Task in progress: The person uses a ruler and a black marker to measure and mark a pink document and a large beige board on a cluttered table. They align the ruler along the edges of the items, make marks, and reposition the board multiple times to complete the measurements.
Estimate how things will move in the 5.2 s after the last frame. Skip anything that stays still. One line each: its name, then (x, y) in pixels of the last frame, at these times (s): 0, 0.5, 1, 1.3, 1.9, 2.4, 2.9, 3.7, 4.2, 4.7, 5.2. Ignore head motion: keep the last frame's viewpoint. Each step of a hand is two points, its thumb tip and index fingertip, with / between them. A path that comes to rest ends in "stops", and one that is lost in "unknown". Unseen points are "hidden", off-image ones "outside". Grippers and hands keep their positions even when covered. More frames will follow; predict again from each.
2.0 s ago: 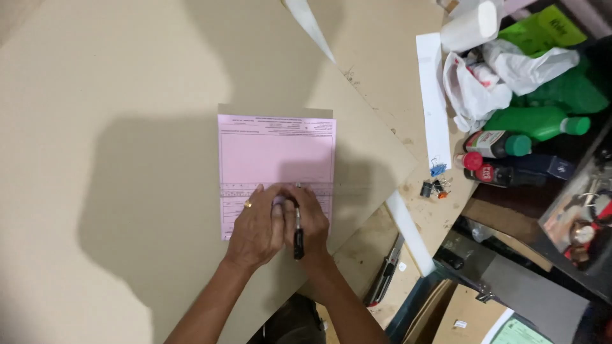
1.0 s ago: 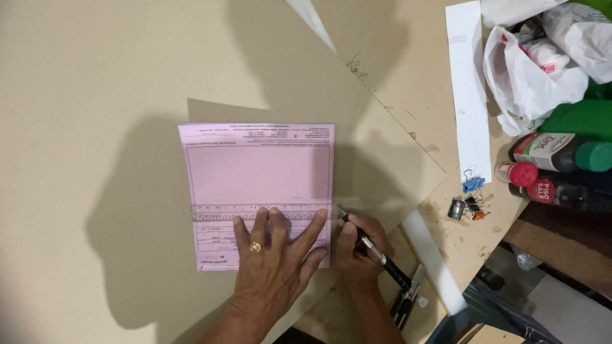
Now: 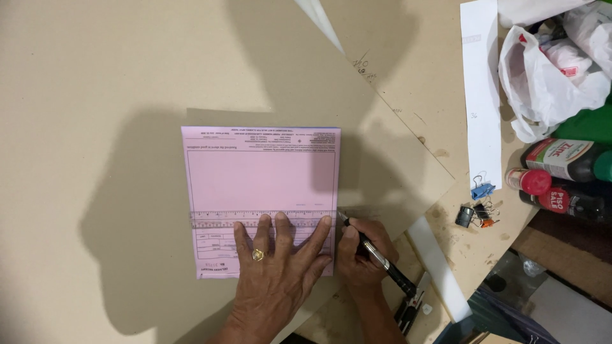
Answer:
black pen: (377, 254) (377, 254) (377, 254) (376, 253) (376, 253) (377, 253) (377, 253) (378, 253) (388, 256) (406, 241) (403, 241)
left hand: (329, 259)/(329, 220) (329, 258)/(326, 218) (329, 257)/(327, 219) (329, 257)/(327, 218) (328, 257)/(327, 219) (329, 256)/(325, 218) (330, 254)/(327, 217) (330, 256)/(329, 218) (330, 255)/(328, 218) (330, 260)/(329, 220) (222, 227)/(192, 212)
right hand: (352, 230)/(351, 222) (352, 229)/(351, 222) (353, 230)/(352, 222) (353, 229)/(352, 221) (353, 229)/(352, 222) (353, 229)/(352, 222) (353, 229)/(353, 223) (354, 229)/(353, 222) (371, 232)/(367, 228) (381, 214)/(407, 204) (381, 209)/(405, 205)

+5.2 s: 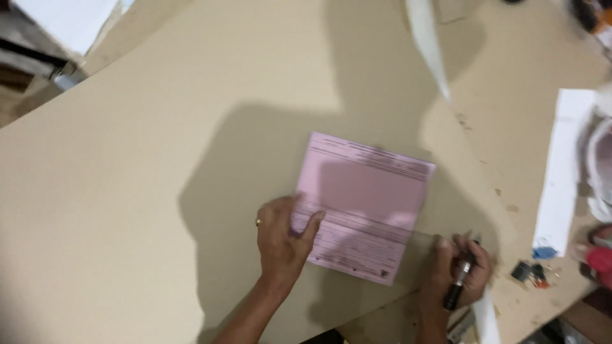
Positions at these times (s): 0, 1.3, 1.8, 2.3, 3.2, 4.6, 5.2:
right hand: (447, 241)/(470, 242) (442, 240)/(466, 244) (443, 241)/(463, 244) (444, 239)/(460, 241) (448, 239)/(465, 238) (452, 245)/(462, 248) (448, 243)/(458, 247)

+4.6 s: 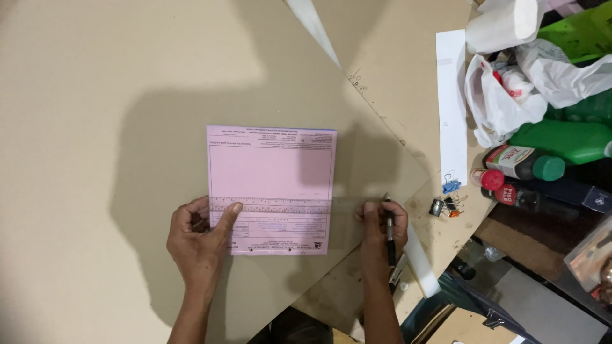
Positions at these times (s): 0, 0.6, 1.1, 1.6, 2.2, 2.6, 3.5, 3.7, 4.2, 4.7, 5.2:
clear plastic ruler: (297, 205) (297, 206) (295, 207) (294, 208) (292, 207) (294, 206) (290, 205) (290, 204) (293, 206) (286, 205) (237, 257)
black pen: (389, 230) (386, 229) (384, 230) (386, 231) (383, 232) (383, 232) (379, 228) (379, 228) (409, 261) (434, 270) (451, 123)
left hand: (236, 207)/(211, 201) (235, 206)/(211, 203) (233, 206)/(210, 204) (233, 208)/(207, 202) (229, 210)/(209, 206) (225, 209)/(209, 206) (230, 206)/(208, 203) (230, 206)/(209, 204) (237, 207)/(210, 206) (225, 208)/(207, 201) (128, 284)/(124, 280)
right hand: (371, 205)/(380, 205) (368, 204)/(378, 205) (367, 205)/(376, 206) (369, 204)/(381, 208) (366, 204)/(377, 207) (367, 204)/(377, 206) (364, 202)/(374, 205) (364, 202)/(374, 204) (415, 236)/(398, 218) (429, 276)/(428, 258) (453, 136)/(454, 134)

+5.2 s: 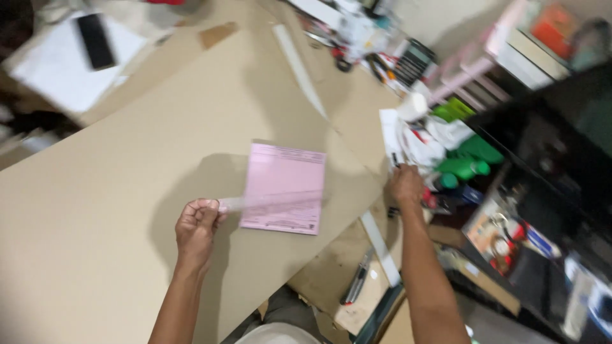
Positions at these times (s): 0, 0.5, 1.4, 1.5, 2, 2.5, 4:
clear plastic ruler: (271, 200) (247, 218) (265, 232) (265, 233) (271, 239) (307, 213) outside
pink document pad: (284, 188) (284, 188) (284, 188) (284, 188) (284, 188) (284, 189) (317, 274)
left hand: (214, 204)/(212, 203) (162, 245)/(161, 244) (191, 247)/(184, 247) (193, 249)/(186, 249) (210, 252)/(202, 247) (262, 222)/(258, 226) (286, 266)/(276, 241)
right hand: (397, 168)/(399, 169) (377, 167)/(385, 153) (339, 221)/(328, 218) (337, 222)/(327, 220) (333, 218)/(324, 219) (353, 218)/(347, 218) outside

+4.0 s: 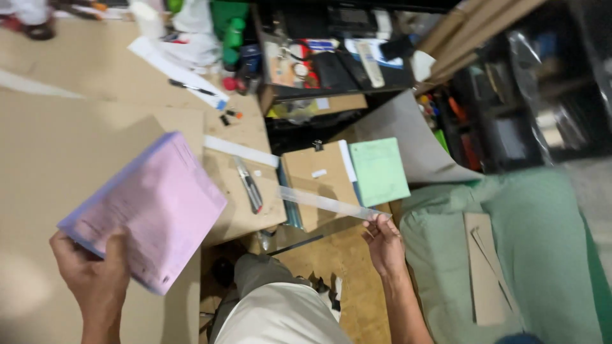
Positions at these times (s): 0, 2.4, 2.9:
clear plastic ruler: (333, 205) (320, 185) (267, 225)
pink document pad: (148, 212) (380, 164) (380, 164)
large beige board: (67, 182) outside outside
left hand: (115, 233)/(85, 226) outside outside
right hand: (381, 217)/(376, 218) (366, 184)/(368, 193) (309, 201)/(306, 205)

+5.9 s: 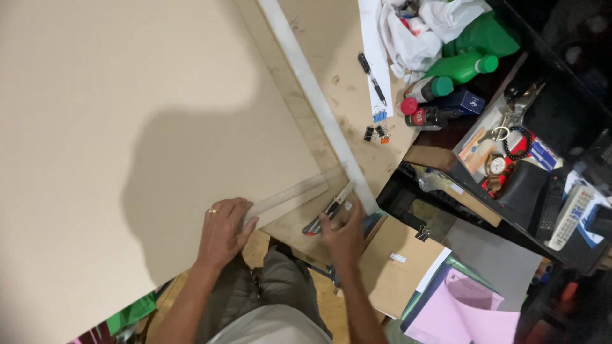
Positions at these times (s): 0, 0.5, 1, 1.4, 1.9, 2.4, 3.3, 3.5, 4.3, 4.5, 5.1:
gray and red utility knife: (328, 211) (359, 207) (343, 106) stops
left hand: (256, 221)/(252, 207) (247, 222)/(249, 218) (256, 227)/(252, 216) (256, 226)/(258, 221) (262, 227)/(265, 218) (264, 226)/(268, 216) stops
right hand: (324, 216)/(357, 204) (355, 217)/(360, 216) (346, 148)/(353, 142) (330, 179)/(335, 178) (339, 180)/(343, 179) stops

